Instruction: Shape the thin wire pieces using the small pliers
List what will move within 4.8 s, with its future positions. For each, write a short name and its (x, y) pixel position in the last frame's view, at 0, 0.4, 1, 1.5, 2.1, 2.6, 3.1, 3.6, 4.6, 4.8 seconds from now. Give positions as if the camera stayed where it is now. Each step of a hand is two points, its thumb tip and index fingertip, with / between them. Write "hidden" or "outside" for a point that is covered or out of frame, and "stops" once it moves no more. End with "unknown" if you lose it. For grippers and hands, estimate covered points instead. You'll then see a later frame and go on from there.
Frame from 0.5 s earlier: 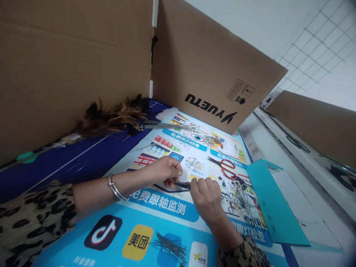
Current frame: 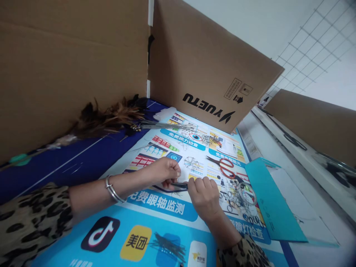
small yellow-handled pliers: (184, 185) (184, 185) (183, 187) (185, 191) (185, 193) (191, 180) stops
thin wire piece: (175, 182) (175, 182) (176, 182) (177, 185) (177, 186) (179, 167) hidden hidden hidden hidden
left hand: (184, 174)/(180, 176) (184, 175)/(180, 176) (181, 174)/(180, 177) (181, 176)/(182, 183) (180, 179)/(182, 183) (177, 167)/(179, 171) (179, 177)/(179, 181) (180, 187)/(180, 185) (180, 185)/(179, 185) (182, 178)/(182, 181)
right hand: (191, 184)/(191, 181) (190, 183)/(191, 180) (191, 187)/(191, 190) (184, 195)/(189, 198) (182, 197)/(188, 202) (189, 182)/(194, 188) stops

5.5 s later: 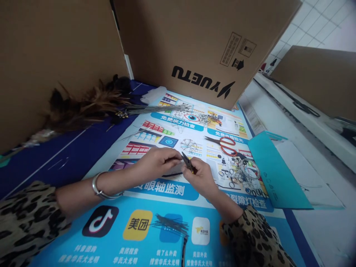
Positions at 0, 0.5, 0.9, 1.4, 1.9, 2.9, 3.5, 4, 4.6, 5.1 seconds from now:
thin wire piece: (182, 161) (180, 160) (176, 156) (176, 160) (177, 159) (176, 162) (175, 161) (176, 161) (175, 160) (176, 164)
left hand: (180, 161)/(182, 161) (181, 155)/(179, 162) (177, 146)/(176, 154) (178, 153)/(175, 161) (179, 154)/(176, 159) (180, 155)/(175, 160) (179, 154)/(175, 160) (179, 154)/(175, 159) (180, 152)/(175, 159) (176, 160)/(176, 167)
right hand: (185, 169)/(188, 174) (185, 168)/(186, 174) (195, 163)/(196, 163) (195, 162)/(196, 162) (195, 162)/(197, 162) (194, 162)/(195, 159) (194, 161)/(195, 159) (195, 161)/(195, 158) (195, 162)/(195, 161) (188, 172)/(194, 172)

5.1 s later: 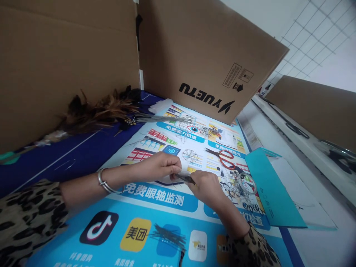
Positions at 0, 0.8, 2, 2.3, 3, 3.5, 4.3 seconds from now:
left hand: (180, 170)/(179, 176) (178, 168)/(176, 173) (183, 163)/(177, 169) (183, 162)/(178, 169) (182, 163)/(178, 170) stops
right hand: (188, 182)/(194, 182) (189, 180)/(192, 180) (193, 174)/(195, 174) (193, 174)/(194, 174) (193, 174)/(195, 174) (192, 174)/(193, 174) (188, 181)/(191, 182)

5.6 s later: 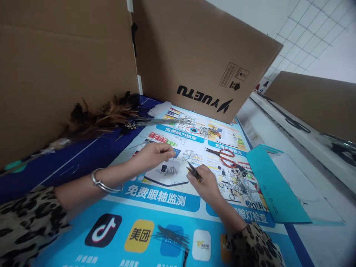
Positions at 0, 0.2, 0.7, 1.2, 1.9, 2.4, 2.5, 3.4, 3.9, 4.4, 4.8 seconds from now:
thin wire piece: hidden hidden hidden hidden (185, 166) (181, 171) stops
left hand: (175, 153)/(173, 159) (177, 164)/(175, 168) (178, 167)/(178, 167) (179, 184)/(179, 182) (182, 164)/(181, 169) (182, 167)/(178, 172) (182, 168)/(178, 172) (184, 165)/(180, 172) stops
right hand: (189, 176)/(193, 179) (190, 174)/(192, 177) (189, 174)/(191, 176) (190, 175)/(193, 178) (195, 172)/(196, 166) (195, 174)/(195, 167) (194, 174)/(195, 167) (200, 171)/(198, 166) (199, 171)/(198, 167) (200, 171)/(198, 167) (199, 172)/(199, 170)

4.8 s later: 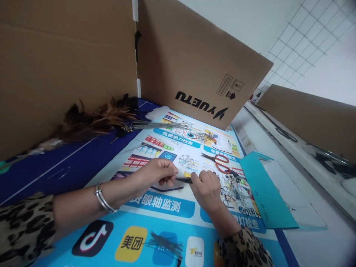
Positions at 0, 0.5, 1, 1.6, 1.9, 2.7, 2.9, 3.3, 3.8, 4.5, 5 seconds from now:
small yellow-handled pliers: (187, 180) (186, 181) (186, 186) (186, 189) (186, 185) (183, 183) (183, 183) (183, 182) (183, 183) (180, 187) (181, 195)
thin wire piece: (176, 177) (176, 177) (175, 179) (177, 184) (176, 179) (173, 180) (173, 180) (174, 179) (173, 179) (171, 182) (173, 192)
left hand: (179, 170)/(176, 176) (179, 171)/(177, 176) (180, 175)/(178, 179) (179, 180)/(178, 184) (180, 173)/(176, 178) (179, 172)/(175, 177) (178, 171)/(173, 178) (179, 171)/(173, 177) (179, 172)/(173, 177) (178, 175)/(174, 180) (177, 186)/(174, 194)
right hand: (194, 178)/(194, 175) (188, 183)/(191, 182) (183, 192)/(191, 195) (184, 201)/(191, 204) (184, 192)/(192, 195) (191, 180)/(191, 178) (191, 180)/(191, 179) (190, 181)/(191, 177) (191, 181)/(191, 179) (183, 190)/(187, 190) (176, 202)/(189, 204)

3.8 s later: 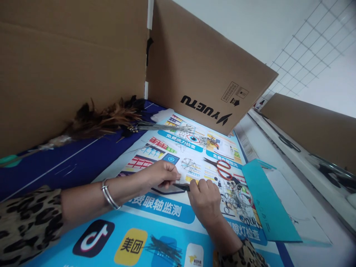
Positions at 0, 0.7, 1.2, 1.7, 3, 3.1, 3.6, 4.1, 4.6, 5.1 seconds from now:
small yellow-handled pliers: (185, 187) (182, 191) (183, 199) (187, 194) (197, 182) stops
thin wire piece: (176, 182) (173, 185) (175, 196) (179, 181) (187, 190) (186, 190) (184, 194) (183, 197) (182, 198) hidden
left hand: (183, 176)/(176, 181) (181, 179)/(177, 184) (179, 190)/(177, 198) (180, 179)/(176, 185) (186, 188)/(183, 198) (184, 188)/(182, 199) (185, 192)/(180, 207) (183, 197)/(178, 207) (181, 197)/(176, 206) (170, 172)/(166, 177)
right hand: (193, 185)/(193, 183) (184, 194)/(188, 194) (177, 207)/(190, 209) (184, 199)/(192, 201) (191, 188)/(190, 193) (191, 189)/(189, 194) (187, 194)/(186, 200) (187, 197)/(186, 203) (186, 201)/(184, 201) (185, 195)/(185, 183)

